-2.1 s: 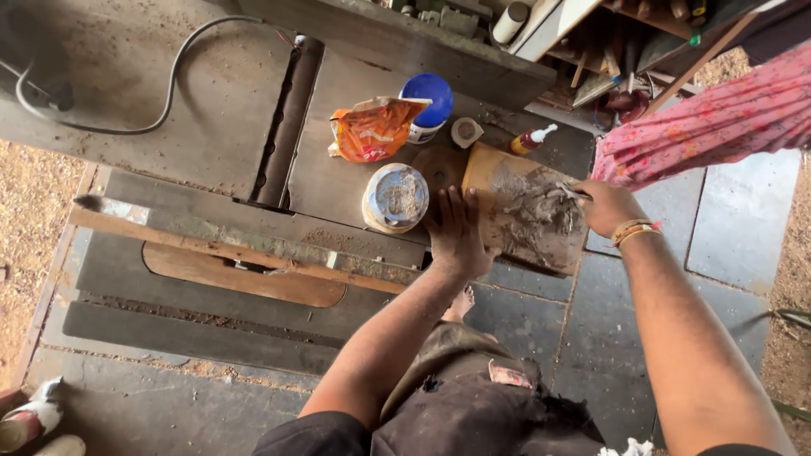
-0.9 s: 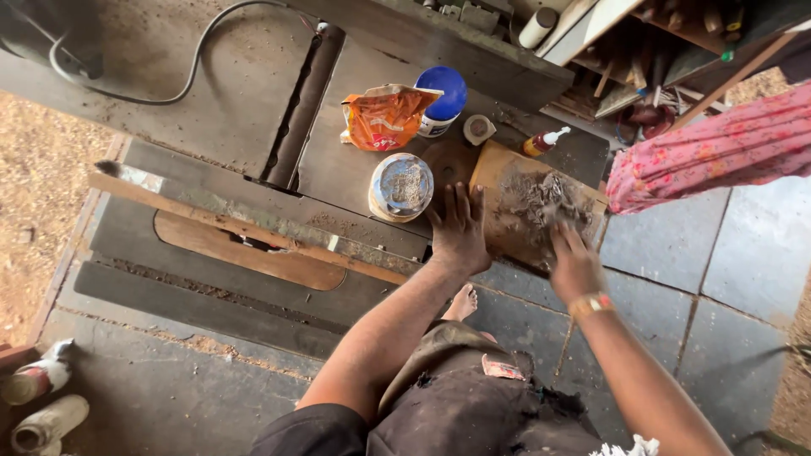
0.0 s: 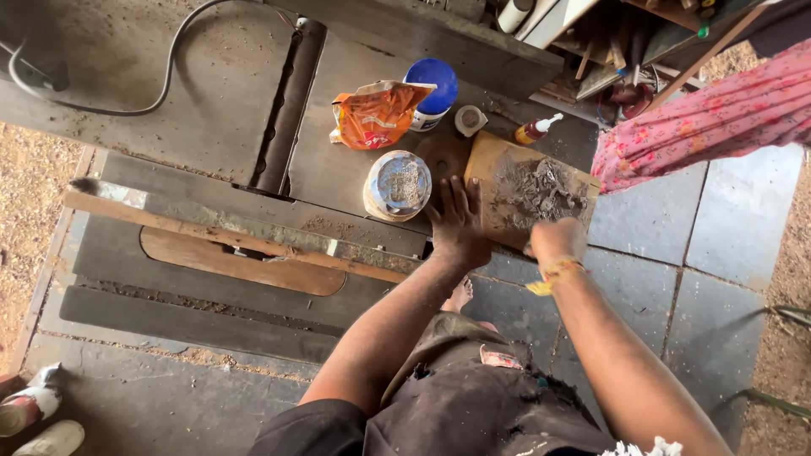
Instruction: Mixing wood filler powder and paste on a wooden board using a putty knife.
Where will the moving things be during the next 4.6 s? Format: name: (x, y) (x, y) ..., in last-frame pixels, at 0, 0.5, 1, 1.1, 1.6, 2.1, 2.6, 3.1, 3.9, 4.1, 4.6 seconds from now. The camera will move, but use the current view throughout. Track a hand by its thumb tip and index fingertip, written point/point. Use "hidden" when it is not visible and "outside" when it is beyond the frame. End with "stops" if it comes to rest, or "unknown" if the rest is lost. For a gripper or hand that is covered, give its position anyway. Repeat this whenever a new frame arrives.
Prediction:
putty knife with dark handle: (561, 201) (565, 196) (568, 232) (588, 208) (539, 240) (549, 225) (565, 206) (553, 217) (569, 216) (574, 151) (588, 164)
left hand: (484, 233)/(469, 177) (478, 237)/(470, 181) (485, 246)/(468, 187) (490, 249)/(472, 188) (499, 247)/(473, 190) (497, 245)/(477, 185) (494, 248)/(475, 187) (495, 248)/(476, 188) (492, 248)/(473, 187) (497, 249)/(479, 186) (505, 252)/(491, 186)
right hand: (556, 221)/(550, 225) (569, 202)/(567, 186) (578, 248)/(561, 231) (590, 217)/(576, 202) (550, 245)/(546, 242) (567, 233)/(547, 226) (580, 214)/(560, 206) (582, 227)/(558, 220) (590, 227)/(560, 215) (591, 163)/(577, 151) (601, 159)/(581, 156)

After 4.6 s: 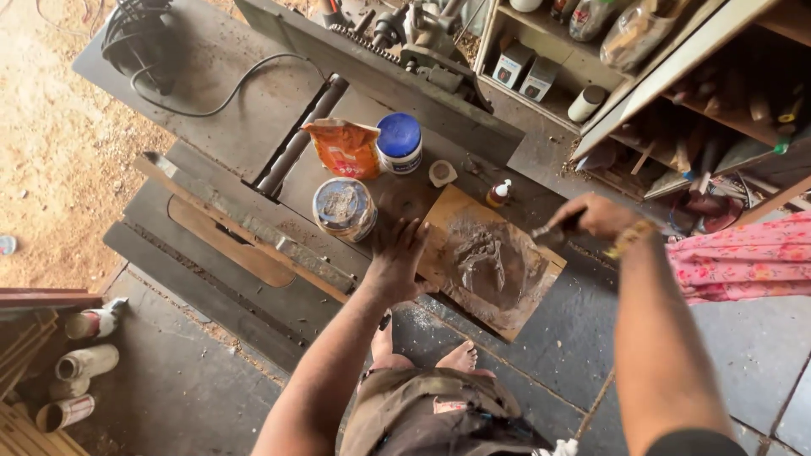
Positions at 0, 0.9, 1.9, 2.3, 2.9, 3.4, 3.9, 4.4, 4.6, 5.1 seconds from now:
putty knife with dark handle: (550, 232) (484, 250) (473, 263) (477, 254) (488, 280) (468, 261) (476, 265) (472, 293) (458, 247) (474, 264)
left hand: (433, 289)/(425, 222) (429, 296)/(418, 230) (430, 290)/(419, 228) (427, 290)/(418, 227) (426, 291)/(415, 227) (424, 286)/(413, 227) (427, 289)/(415, 227) (426, 286)/(414, 225) (422, 292)/(417, 227) (413, 289)/(420, 229)
right hand: (565, 230)/(544, 223) (500, 283)/(485, 274) (493, 292)/(478, 285) (496, 273)/(477, 266) (483, 288)/(490, 287) (474, 293)/(467, 279) (496, 282)/(483, 269) (490, 309)/(477, 288) (480, 267)/(462, 256) (499, 300)/(487, 305)

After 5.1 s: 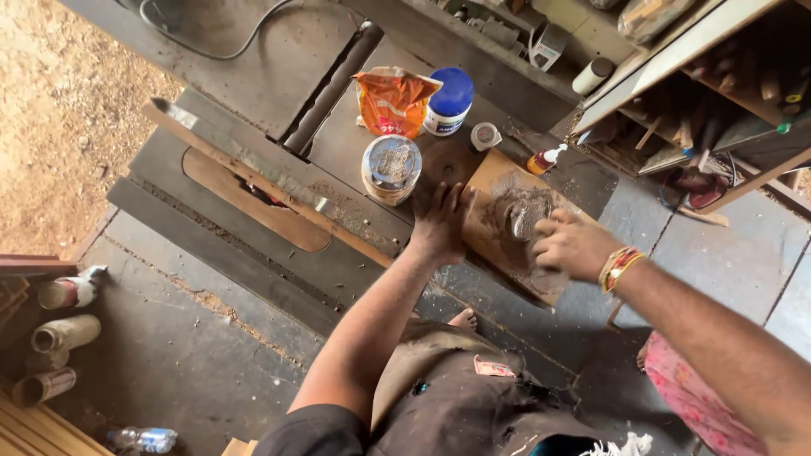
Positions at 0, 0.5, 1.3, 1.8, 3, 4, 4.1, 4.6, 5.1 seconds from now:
putty knife with dark handle: (527, 223) (540, 261) (532, 227) (534, 242) (545, 217) (526, 209) (520, 223) (505, 206) (520, 221)
left hand: (458, 249)/(470, 186) (458, 247)/(469, 187) (468, 248)/(464, 184) (470, 247)/(461, 183) (470, 261)/(466, 192) (464, 259)/(463, 192) (469, 254)/(465, 189) stops
right hand: (554, 260)/(540, 265) (557, 260)/(538, 247) (539, 232)/(537, 228) (550, 264)/(536, 240) (557, 234)/(539, 225) (543, 240)/(520, 233) (536, 252)/(520, 233) (528, 213)/(512, 205) (536, 250)/(520, 224)

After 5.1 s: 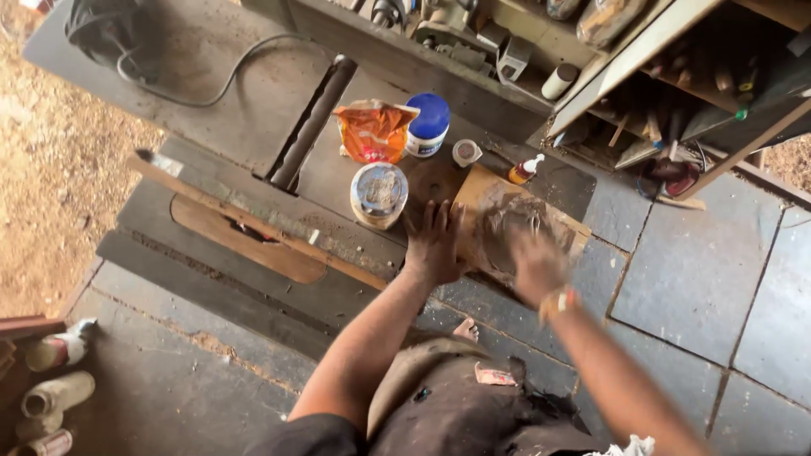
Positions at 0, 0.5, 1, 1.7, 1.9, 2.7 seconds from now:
putty knife with dark handle: (514, 231) (531, 208) (519, 226) (539, 276) (534, 230) (545, 285)
right hand: (533, 258)/(514, 234) (554, 221)/(533, 220) (535, 264)/(513, 243) (554, 272)/(531, 264) (544, 256)/(522, 246) (562, 271)/(540, 267)

